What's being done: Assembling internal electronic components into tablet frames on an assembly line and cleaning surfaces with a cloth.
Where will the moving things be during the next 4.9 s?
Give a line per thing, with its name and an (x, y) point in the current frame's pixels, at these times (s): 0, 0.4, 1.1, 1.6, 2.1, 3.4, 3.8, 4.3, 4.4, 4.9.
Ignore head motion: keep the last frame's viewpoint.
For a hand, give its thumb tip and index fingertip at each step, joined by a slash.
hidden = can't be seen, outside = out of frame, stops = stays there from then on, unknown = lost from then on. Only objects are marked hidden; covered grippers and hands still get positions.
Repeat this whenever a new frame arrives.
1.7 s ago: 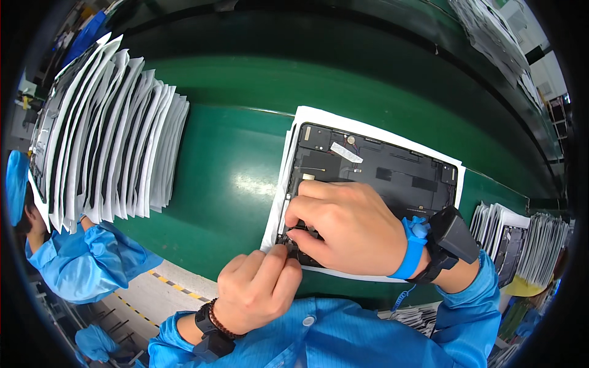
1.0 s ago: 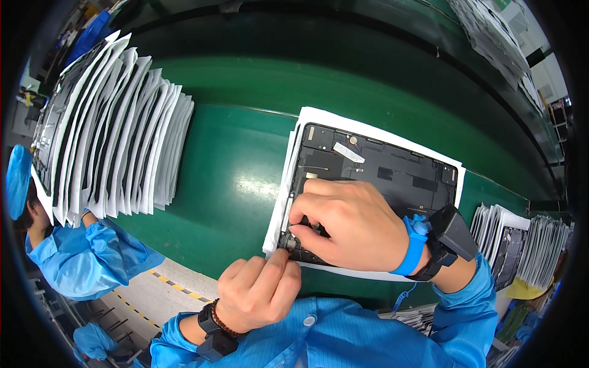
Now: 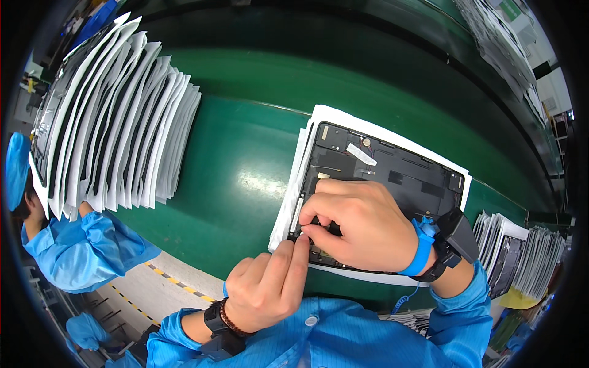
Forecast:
left hand: (279, 265)/(298, 236) (288, 262)/(304, 240) stops
right hand: (315, 226)/(320, 226) (312, 229)/(318, 226) (318, 234)/(322, 224) (318, 236)/(323, 226) (318, 238)/(323, 232) (314, 230)/(322, 226) stops

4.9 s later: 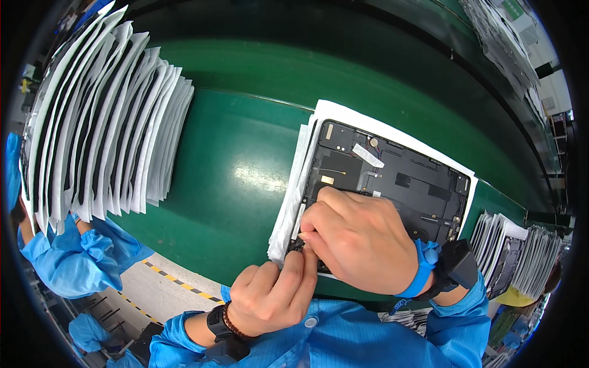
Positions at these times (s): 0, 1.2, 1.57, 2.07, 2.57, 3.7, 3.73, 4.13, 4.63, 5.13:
right hand: (319, 237)/(327, 230) (314, 233)/(328, 225) (321, 233)/(329, 228) (312, 227)/(318, 223) (315, 227)/(322, 221) (336, 246)/(318, 238) (337, 246)/(318, 238) (349, 235)/(324, 222) (346, 238)/(321, 221) (342, 237)/(317, 220)

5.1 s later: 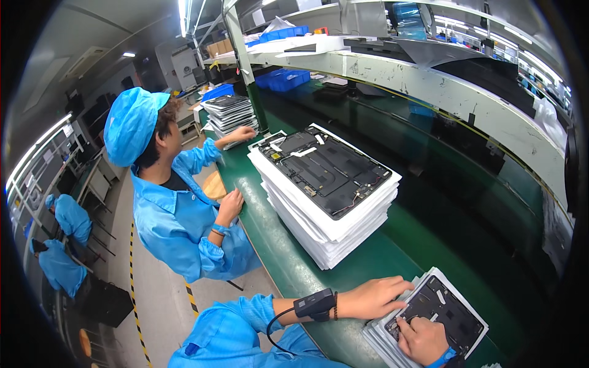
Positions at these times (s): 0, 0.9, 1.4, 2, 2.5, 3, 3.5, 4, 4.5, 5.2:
black tablet frame with white liner sheet: (437, 322) (437, 322) (436, 325) (440, 321) (436, 330) (437, 331) (440, 328) (442, 331) (439, 333) (421, 336)
left hand: (402, 306)/(410, 289) (420, 275)/(423, 268) (435, 272)/(437, 270) (436, 269)/(438, 269) (424, 282)/(435, 277) (427, 286)/(435, 276) (433, 279)/(440, 272) (443, 266)/(440, 268) (396, 292)/(417, 294) (368, 302)/(390, 281)
right hand: (404, 335)/(401, 318) (461, 357)/(472, 349) (459, 357)/(471, 349) (459, 358)/(474, 348) (460, 358)/(481, 350) (463, 352)/(480, 345) (469, 352)/(480, 346) (472, 360)/(469, 359) (483, 360)/(484, 346) (480, 366)/(489, 352)

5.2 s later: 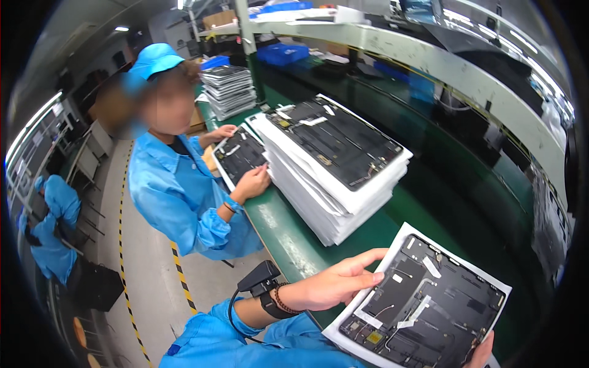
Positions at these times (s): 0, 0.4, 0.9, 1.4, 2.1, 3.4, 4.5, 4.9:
black tablet frame with white liner sheet: (429, 311) (406, 288) (390, 196) (361, 154) (346, 124) (335, 137) (353, 142) (353, 142)
left hand: (380, 277)/(398, 256) (333, 246)/(357, 222) (322, 142)/(337, 129) (309, 108)/(315, 99) (309, 80)/(308, 78) (297, 96)/(289, 98) (317, 231)/(320, 218) (368, 312)/(376, 307)
right hand: (477, 346)/(483, 333) (479, 334)/(481, 317) (474, 250)/(469, 239) (438, 195)/(428, 187) (394, 152)/(387, 149) (369, 167)/(374, 163) (433, 331)/(438, 322) (413, 313)/(417, 310)

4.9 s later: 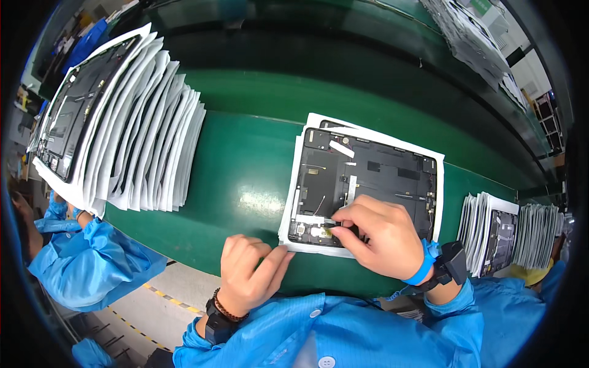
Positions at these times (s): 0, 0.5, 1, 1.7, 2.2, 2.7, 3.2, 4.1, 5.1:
left hand: (283, 253)/(283, 249) (299, 250)/(293, 240) (293, 247)/(294, 237) (289, 229)/(291, 222) (291, 230)/(292, 223) (299, 232)/(298, 224) (302, 248)/(285, 236) (299, 248)/(300, 243) (295, 244)/(299, 229)
right hand: (339, 230)/(343, 222) (308, 218)/(313, 213) (309, 221)/(314, 214) (315, 223)/(317, 217) (313, 220)/(316, 215) (312, 220)/(311, 212) (322, 241)/(316, 223) (331, 242)/(316, 222) (333, 242)/(322, 222)

